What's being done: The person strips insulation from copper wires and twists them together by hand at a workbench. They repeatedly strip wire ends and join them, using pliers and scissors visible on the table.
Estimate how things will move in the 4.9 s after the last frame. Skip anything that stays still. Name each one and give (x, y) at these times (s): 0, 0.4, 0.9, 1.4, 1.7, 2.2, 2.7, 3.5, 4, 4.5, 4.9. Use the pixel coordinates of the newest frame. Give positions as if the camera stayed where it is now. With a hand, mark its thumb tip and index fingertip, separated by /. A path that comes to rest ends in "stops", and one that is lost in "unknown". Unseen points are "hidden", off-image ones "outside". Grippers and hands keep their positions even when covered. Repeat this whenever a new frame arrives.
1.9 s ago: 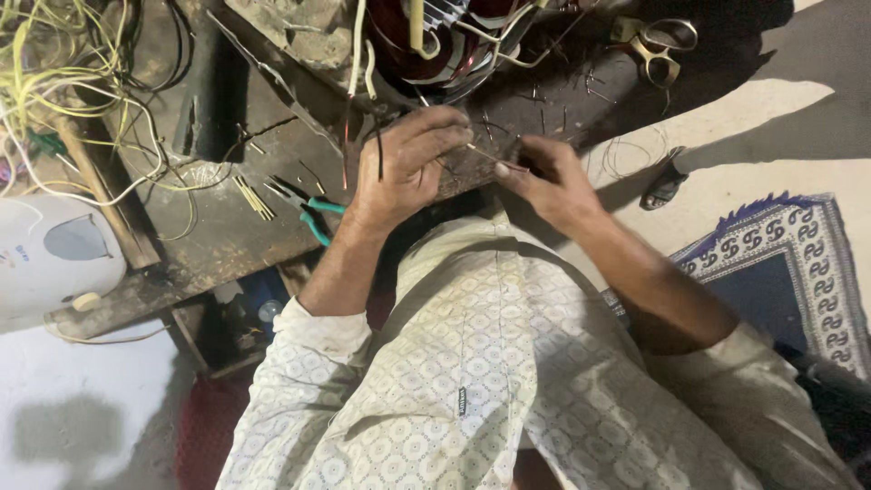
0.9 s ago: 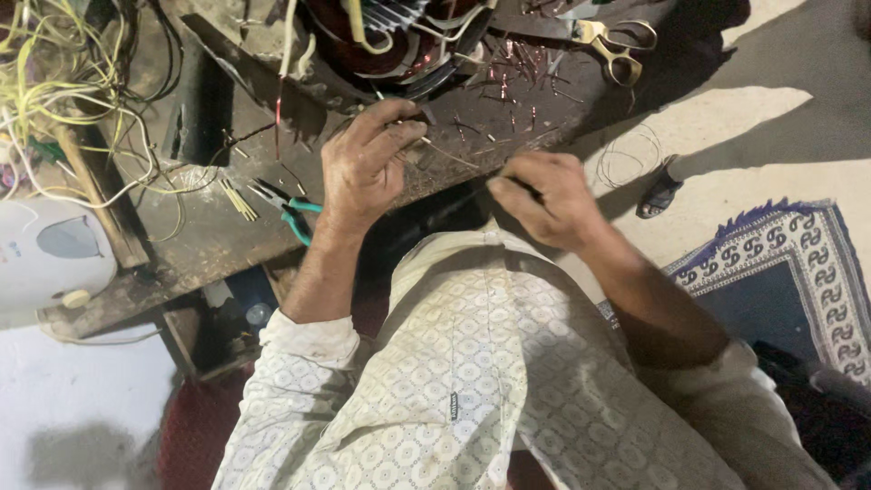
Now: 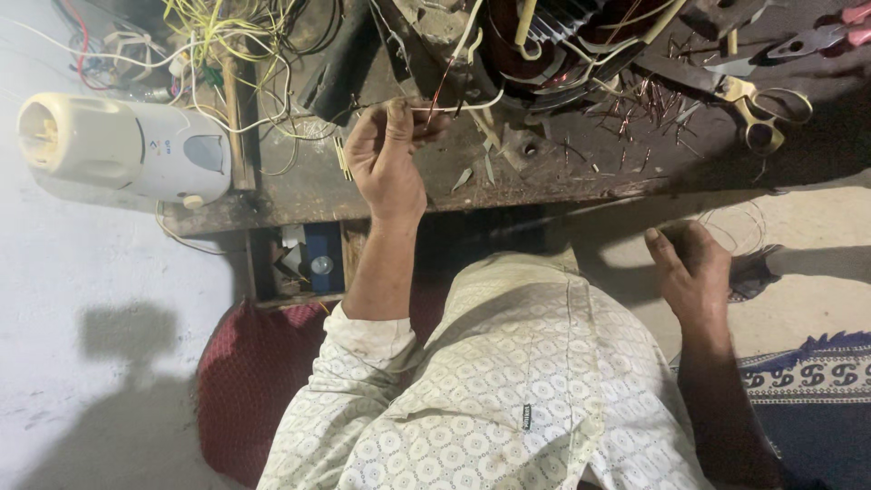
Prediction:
small dark piece of sandpaper: (674, 245) (675, 207) (635, 166) (594, 117) (618, 176) (566, 119) (605, 152) (579, 153) (568, 171) (653, 202) (582, 157)
white-sleeved copper lead wire: (442, 109) (545, 173) (526, 157) stops
white-sleeved copper lead wire: hidden hidden (542, 82) (567, 95) (565, 105) (566, 80) (568, 98) (575, 119) (579, 131) (577, 122) (577, 117)
left hand: (399, 111)/(415, 110) (550, 194)/(554, 176) (516, 89)/(525, 45) (525, 81)/(556, 70) (530, 80)/(558, 73) (529, 83)/(554, 68) (533, 79)/(551, 79) (537, 134)/(552, 91) (525, 123)/(553, 95) (535, 125)/(557, 96) (535, 131)/(557, 99)
right hand: (652, 230)/(658, 231) (667, 201)/(658, 197) (635, 161)/(623, 155) (563, 107)/(587, 104) (602, 151)/(617, 168) (584, 93)/(602, 96) (592, 142)/(587, 150) (593, 169)/(610, 154) (586, 161)/(571, 173) (675, 195)/(657, 198) (587, 164)/(603, 144)

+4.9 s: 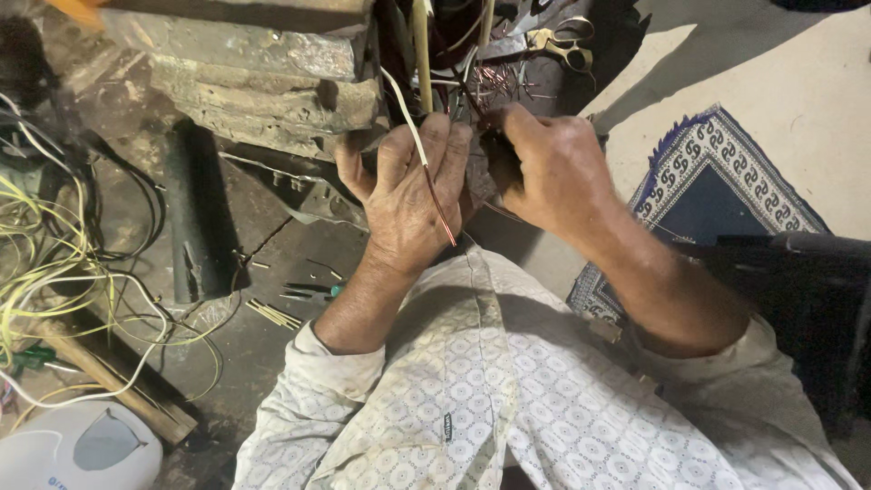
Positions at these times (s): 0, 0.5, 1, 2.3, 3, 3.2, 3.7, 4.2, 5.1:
small dark piece of sandpaper: (498, 155) (537, 166) (589, 164) (506, 157) (464, 170) (510, 186) (482, 136) (488, 139) (459, 134)
white-sleeved copper lead wire: (476, 129) (481, 142) (476, 151) (452, 144) (434, 159) (440, 165) (462, 136) (458, 125) (444, 116)
left hand: (452, 161)/(456, 127) (445, 161)/(457, 129) (442, 170)/(450, 145) (427, 152)/(443, 137) (419, 165)/(439, 145) (424, 159)/(437, 148) (420, 147)/(446, 121) (432, 136)/(446, 120) (408, 147)/(430, 125)
right hand: (506, 157)/(508, 136) (534, 151)/(520, 145) (550, 158)/(527, 154) (500, 139)/(469, 132) (446, 164)/(431, 169) (488, 182)/(474, 189) (462, 119)/(451, 108) (472, 147)/(489, 125) (465, 111)/(476, 114)

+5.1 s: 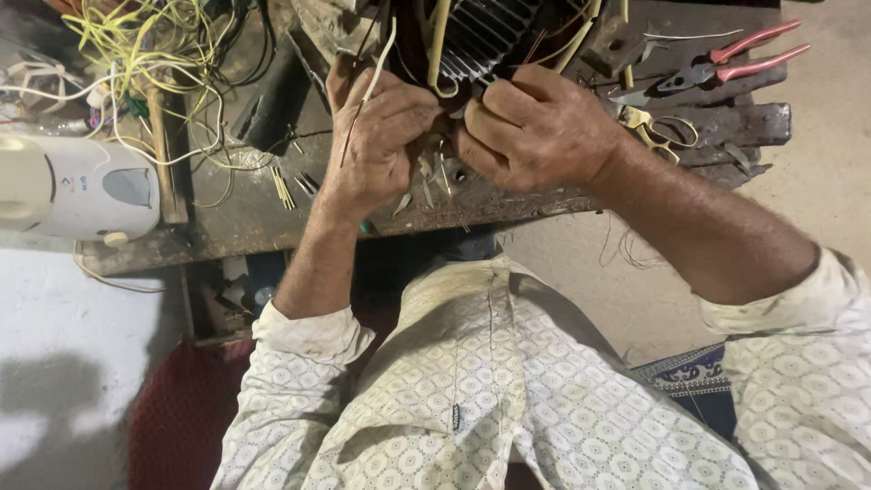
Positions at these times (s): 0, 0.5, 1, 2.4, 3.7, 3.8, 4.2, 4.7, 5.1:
small dark piece of sandpaper: (457, 136) (545, 188) (483, 184) (577, 154) (525, 217) (481, 209) (529, 234) (554, 225) (473, 192)
white-sleeved copper lead wire: (456, 116) (481, 143) (471, 151) (483, 126) (477, 175) (463, 174) (472, 182) (471, 177) (461, 166)
left hand: (417, 122)/(442, 116) (436, 133)/(460, 121) (438, 140)/(458, 132) (453, 136)/(466, 117) (435, 160)/(456, 153) (433, 159)/(456, 153) (426, 160)/(447, 159) (432, 156)/(447, 153) (415, 148)/(446, 137)
right hand: (475, 123)/(479, 129) (518, 171)/(521, 179) (489, 157)/(480, 166) (573, 106)/(573, 91) (516, 194)/(503, 186) (482, 185)/(472, 180) (514, 202)/(505, 194) (537, 215)/(534, 202) (442, 168)/(477, 155)

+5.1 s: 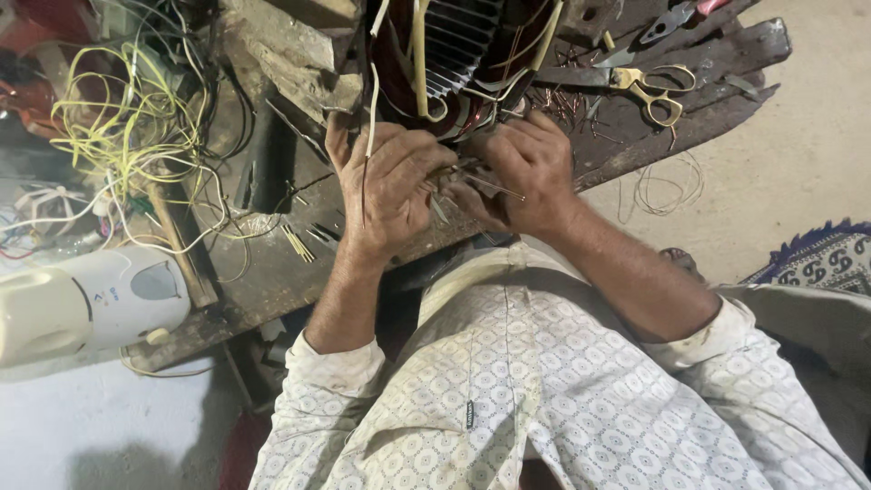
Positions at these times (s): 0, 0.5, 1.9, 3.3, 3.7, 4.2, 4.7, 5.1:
small dark piece of sandpaper: (487, 199) (521, 189) (517, 209) hidden hidden hidden hidden (561, 151)
white-sleeved copper lead wire: (470, 177) (481, 164) (474, 171) (440, 105) (447, 104) (432, 118) (446, 119) (469, 140)
left hand: (420, 173)/(448, 155) (434, 156)/(455, 148) (442, 163)/(462, 157) (419, 119)/(418, 105) (419, 129)/(422, 108) (419, 139)/(419, 110) (422, 152)/(427, 119) (441, 176)/(448, 153)
right hand: (451, 184)/(481, 162) (494, 182)/(498, 186) (513, 191)/(529, 186) (492, 138)/(472, 110) (513, 32)/(512, 18) (484, 121)/(455, 94) (496, 126)/(482, 109) (549, 140)/(537, 123)

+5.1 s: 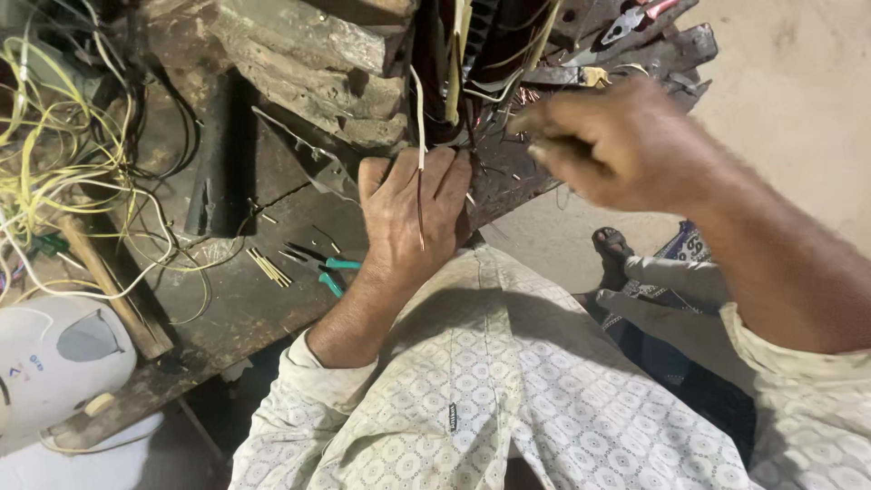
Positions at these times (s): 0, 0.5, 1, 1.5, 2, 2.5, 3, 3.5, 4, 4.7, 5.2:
small dark piece of sandpaper: (569, 150) (615, 144) (621, 163) (575, 151) (573, 178) (524, 210) (499, 207) (486, 193) (559, 199) (580, 231) (582, 176)
white-sleeved copper lead wire: (483, 143) (501, 169) (500, 178) (493, 179) (498, 172) (486, 179) (484, 176) (485, 177) (490, 188) (491, 194) (388, 181)
left hand: (454, 182)/(461, 158) (453, 192)/(468, 166) (457, 200)/(471, 171) (450, 193)/(469, 173) (445, 176)/(463, 166) (436, 181)/(462, 165) (448, 174)/(466, 162) (450, 182)/(470, 166) (447, 187)/(466, 175) (442, 185)/(463, 180) (351, 223)/(344, 204)
right hand: (558, 140)/(541, 123) (587, 154)/(574, 134) (595, 179)/(578, 161) (540, 159)/(529, 141) (537, 179)/(552, 166) (509, 199)/(524, 191) (499, 184)/(503, 202) (491, 199)/(511, 180) (536, 171)/(523, 175) (556, 217)/(547, 223) (570, 157)/(565, 155)

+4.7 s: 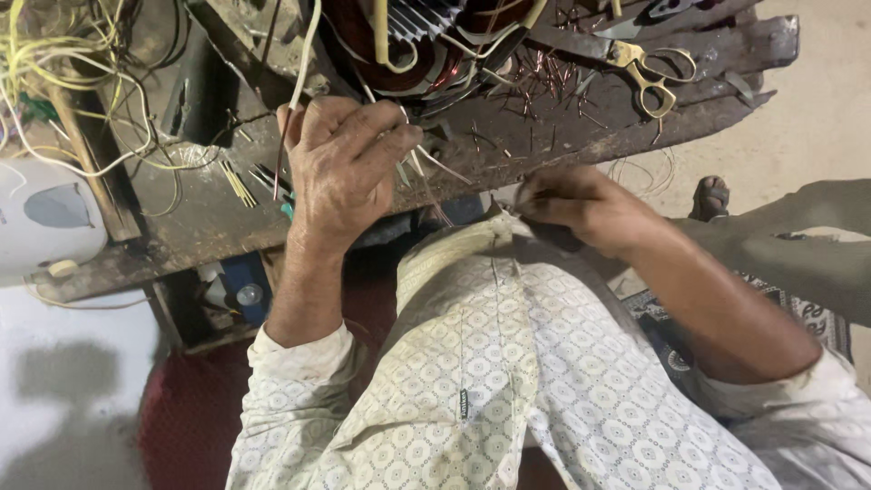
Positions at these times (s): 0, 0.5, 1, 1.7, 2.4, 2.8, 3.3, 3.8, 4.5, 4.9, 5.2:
small dark piece of sandpaper: (551, 229) (586, 168) (586, 139) (536, 78) (466, 105) (581, 190) (446, 54) (529, 135) (453, 93) (559, 103) (504, 128)
white-sleeved copper lead wire: (435, 162) (299, 117) (286, 117) (289, 175) stops
white-sleeved copper lead wire: hidden hidden hidden (410, 26) (452, 80) (466, 76) (446, 26) (468, 55) (466, 16) (470, 63) (468, 79)
left hand: (396, 140)/(415, 139) (261, 157)/(264, 134) (222, 172)/(245, 155) (343, 63)/(354, 35) (387, 69)/(418, 49) (387, 45)/(423, 43) (393, 5)/(422, 16) (402, 28)/(427, 28) (388, 41)/(421, 23) (394, 50)/(419, 34) (392, 40)/(422, 37)
right hand: (529, 207)/(519, 211) (578, 143)/(574, 140) (583, 118)/(579, 91) (553, 74)/(538, 61) (437, 80)/(467, 61) (545, 141)/(552, 160) (432, 27)/outside (506, 116)/(515, 145) (503, 45)/(471, 102) (512, 104)/(535, 101) (492, 107)/(527, 101)

